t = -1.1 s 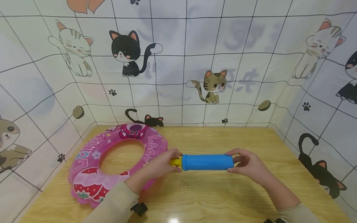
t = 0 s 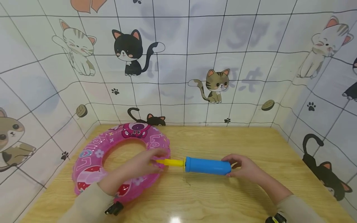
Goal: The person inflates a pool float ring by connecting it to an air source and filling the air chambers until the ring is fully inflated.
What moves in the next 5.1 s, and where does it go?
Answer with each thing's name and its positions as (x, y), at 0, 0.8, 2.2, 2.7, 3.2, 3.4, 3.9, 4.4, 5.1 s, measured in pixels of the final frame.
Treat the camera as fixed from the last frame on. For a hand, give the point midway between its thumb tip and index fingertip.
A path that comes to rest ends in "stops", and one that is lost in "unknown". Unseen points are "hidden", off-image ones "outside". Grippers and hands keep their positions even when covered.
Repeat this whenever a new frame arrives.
pink inflatable swim ring: (122, 161) (122, 161) (123, 162) (129, 157) (136, 153) (136, 152) (136, 153) (136, 153) (133, 151)
blue and yellow hand air pump: (200, 165) (198, 168) (193, 168) (195, 170) (195, 173) (196, 173) (196, 176) (196, 175) (209, 173)
left hand: (168, 162) (160, 163) (161, 164) (160, 167) (159, 169) (161, 169) (160, 169) (159, 170) (153, 168)
right hand: (226, 168) (223, 173) (186, 175) (186, 176) (186, 178) (186, 178) (187, 180) (187, 181) (203, 178)

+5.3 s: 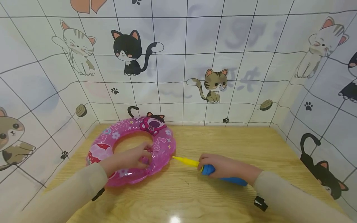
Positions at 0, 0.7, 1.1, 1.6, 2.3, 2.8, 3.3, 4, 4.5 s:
blue and yellow hand air pump: (213, 172) (236, 168) (246, 167) (254, 165) (255, 166) (256, 167) (253, 164) stops
right hand: (206, 175) (223, 166) (234, 162) (243, 158) (246, 157) (247, 157) (233, 157) (199, 168) (181, 172)

